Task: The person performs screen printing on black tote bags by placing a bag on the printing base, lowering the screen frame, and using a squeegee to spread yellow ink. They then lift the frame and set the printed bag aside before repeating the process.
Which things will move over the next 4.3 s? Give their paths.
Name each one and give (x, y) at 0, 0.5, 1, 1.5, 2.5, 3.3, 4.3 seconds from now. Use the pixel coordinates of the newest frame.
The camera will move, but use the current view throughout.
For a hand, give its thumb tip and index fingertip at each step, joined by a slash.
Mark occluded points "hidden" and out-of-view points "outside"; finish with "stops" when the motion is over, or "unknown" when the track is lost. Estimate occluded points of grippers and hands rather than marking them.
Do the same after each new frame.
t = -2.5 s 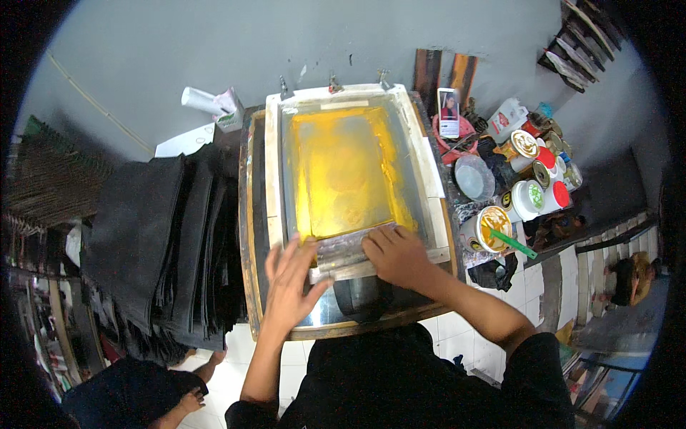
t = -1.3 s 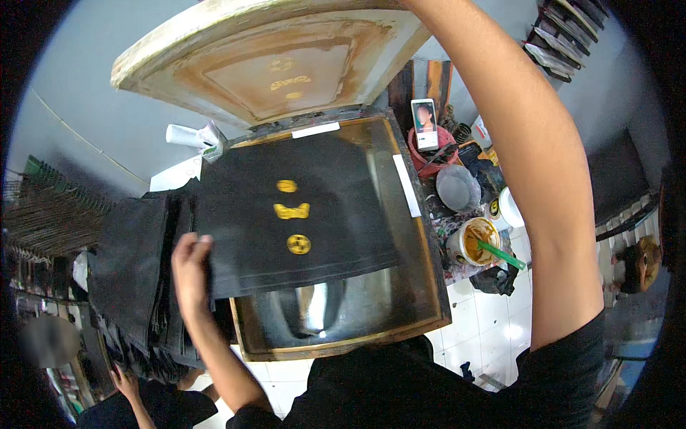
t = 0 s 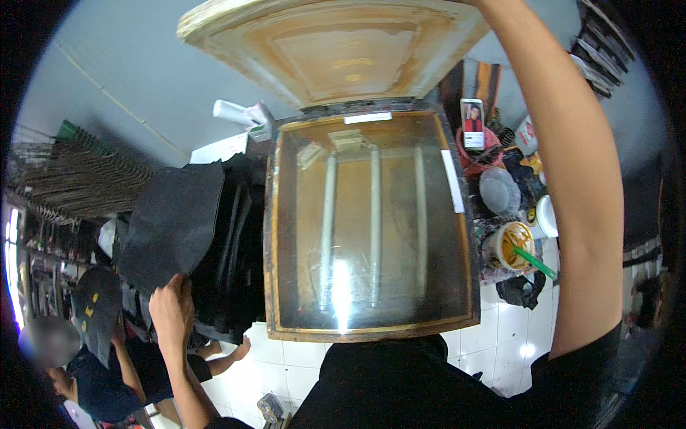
wooden screen printing frame: (338, 51) (337, 48) (345, 45) (347, 45) (347, 157) (368, 192) (370, 196)
ink-stained squeegee: hidden hidden hidden hidden (331, 91) (365, 228) (353, 168)
black tote bag: (174, 225) (342, 218) (366, 205) (371, 201) (381, 231) stops
left hand: (190, 284)/(185, 278) (396, 271)/(387, 241) (419, 160)/(384, 129) (430, 159)/(392, 125) (273, 219)/(301, 211) (340, 293)/(342, 299) (340, 176)/(335, 162)
right hand: outside outside outside outside (372, 115)/(382, 88) (385, 230)/(383, 218) (369, 175)/(376, 160)

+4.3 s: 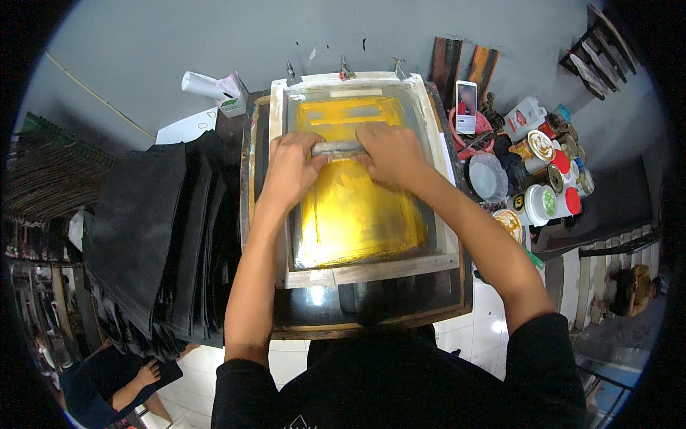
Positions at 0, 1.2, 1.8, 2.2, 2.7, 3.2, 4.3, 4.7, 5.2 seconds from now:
wooden screen printing frame: (359, 180) (365, 162) (343, 21) (347, 15) (346, 17) (342, 20) (329, 17) (332, 16) (326, 18)
ink-stained squeegee: (341, 149) (353, 178) hidden hidden hidden hidden hidden hidden hidden
black tote bag: (391, 230) (391, 230) (350, 183) (165, 219) (100, 295) (100, 295) hidden hidden hidden
black tote bag: (134, 231) (134, 231) (134, 231) (134, 231) (134, 231) (184, 233) (349, 193) (353, 187) (353, 184)
left hand: (327, 159)/(321, 142) (293, 250)/(192, 219) (270, 212)/(258, 212) (87, 301)/(88, 296) (155, 271)/(131, 251) (221, 288)/(217, 286) (418, 147)/(378, 106) (422, 140)/(377, 100) (418, 130)/(372, 92)
right hand: (359, 157)/(366, 141) (423, 191)/(421, 170) outside outside outside outside outside outside outside

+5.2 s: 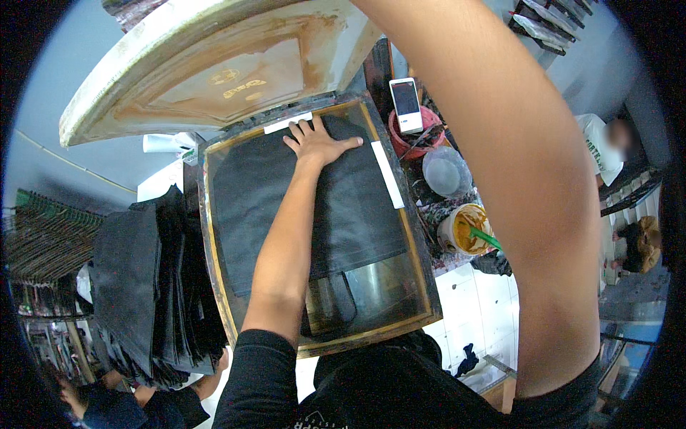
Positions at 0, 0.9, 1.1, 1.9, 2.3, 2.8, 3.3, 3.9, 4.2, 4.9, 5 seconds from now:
wooden screen printing frame: (227, 70) (304, 200) stops
ink-stained squeegee: hidden (299, 247) (320, 276) (273, 142) (273, 172) (296, 263) (306, 264) (279, 253) (224, 235) (246, 231) (247, 231)
green ink spatula: (485, 237) (485, 237) (485, 237) (485, 237) (485, 237) (485, 237) (485, 237) (485, 237) (485, 237) (495, 228) (498, 229)
left hand: (359, 142)/(311, 115) (294, 305)/(297, 319) (298, 306)/(301, 318) (279, 307)/(292, 311) (260, 183)/(254, 170) (287, 275)/(279, 260) (281, 315)/(249, 286) (274, 265)/(259, 240) (234, 270)/(223, 259) (252, 265)/(245, 244) (252, 264)/(244, 242)
right hand: outside (328, 253)/(326, 235) (348, 272)/(341, 258) (288, 145)/(289, 126) (293, 177)/(297, 159) (317, 261)/(321, 247) (322, 268)/(327, 251) (304, 259)/(295, 231) (533, 228)/(547, 208) (496, 232)/(498, 224) (498, 234)/(500, 226)

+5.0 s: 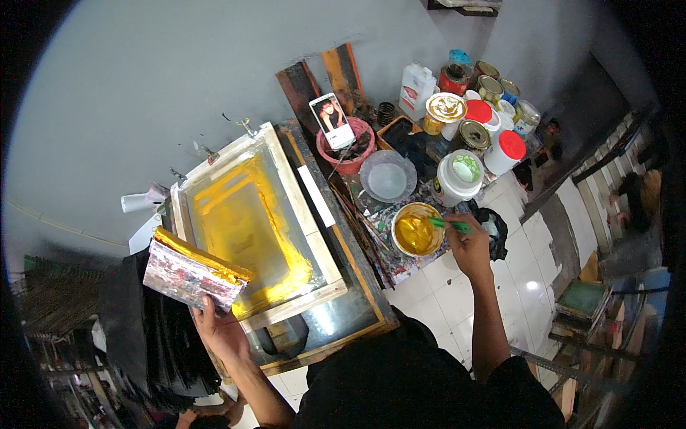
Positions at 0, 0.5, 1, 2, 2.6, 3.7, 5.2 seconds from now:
green ink spatula: (443, 223) (440, 238) (432, 237) (459, 229) (437, 237) (440, 239) (250, 218)
right hand: (447, 227)/(448, 218) (449, 239)/(447, 236) (442, 237)/(440, 234) (490, 237)/(484, 233) (439, 245)/(439, 237) (459, 240)/(455, 237) (272, 241)/(252, 237)

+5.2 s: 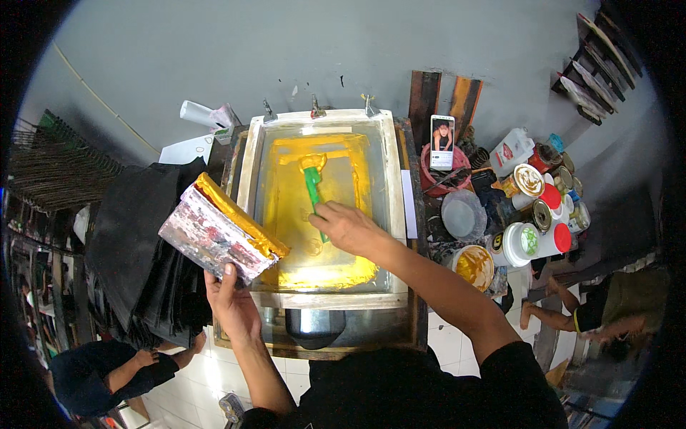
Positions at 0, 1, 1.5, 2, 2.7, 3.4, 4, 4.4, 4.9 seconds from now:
wooden screen printing frame: (319, 206) (319, 206) (319, 206) (319, 206) (319, 206) (319, 206) (289, 189) (297, 62) (289, 43)
ink-stained squeegee: (222, 231) (282, 208) (308, 222) (307, 240) (324, 280) (308, 287) (296, 174) outside hidden
green ink spatula: (314, 193) (413, 244) (406, 240) (447, 217) (490, 293) stops
black tote bag: hidden hidden hidden hidden hidden hidden (273, 292) (314, 213) (169, 218)
left hand: (228, 266)/(218, 247) (300, 239)/(280, 216) (330, 257)/(308, 235) (317, 274)/(299, 251) (286, 300)/(294, 278) (277, 322)/(245, 271) (184, 259)/(131, 216) (244, 244)/(219, 232) (71, 250)/(74, 240)
right hand: (332, 229)/(313, 215) (453, 265)/(450, 255) (438, 260)/(435, 250) (495, 261)/(489, 250) (494, 290)/(526, 271) (349, 303)/(342, 283) (384, 206)/(377, 167) outside outside

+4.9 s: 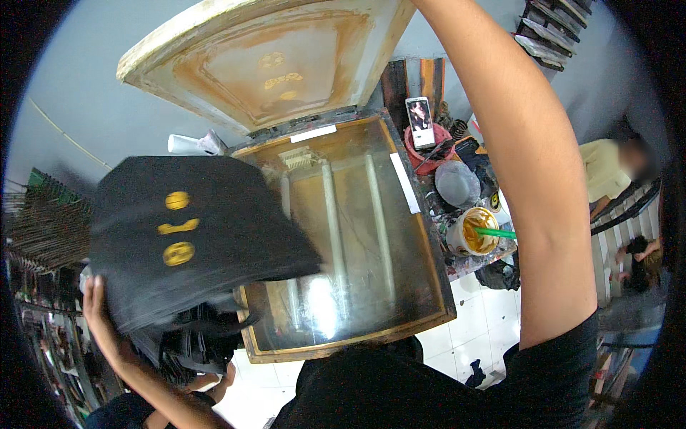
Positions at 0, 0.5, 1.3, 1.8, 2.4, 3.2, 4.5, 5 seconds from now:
wooden screen printing frame: (273, 62) (259, 64) (285, 69) (271, 67) (268, 65) (272, 64) (324, 208) (319, 201)
ink-stained squeegee: hidden hidden hidden hidden hidden hidden (302, 134) (299, 158)
black tote bag: (193, 236) (120, 309) (120, 309) (120, 309) (120, 309) hidden hidden hidden
black tote bag: hidden hidden (158, 254) (145, 265) (332, 227) (327, 215) hidden hidden
left hand: (98, 282)/(98, 274) (84, 336)/(67, 326) (174, 288)/(166, 286) (166, 291)/(156, 297) (361, 254)/(361, 223) (383, 166)/(343, 136) (299, 314)/(308, 312) (291, 218)/(288, 205)
right hand: outside outside outside outside outside outside (327, 137)/(329, 119) (311, 162)/(316, 146)

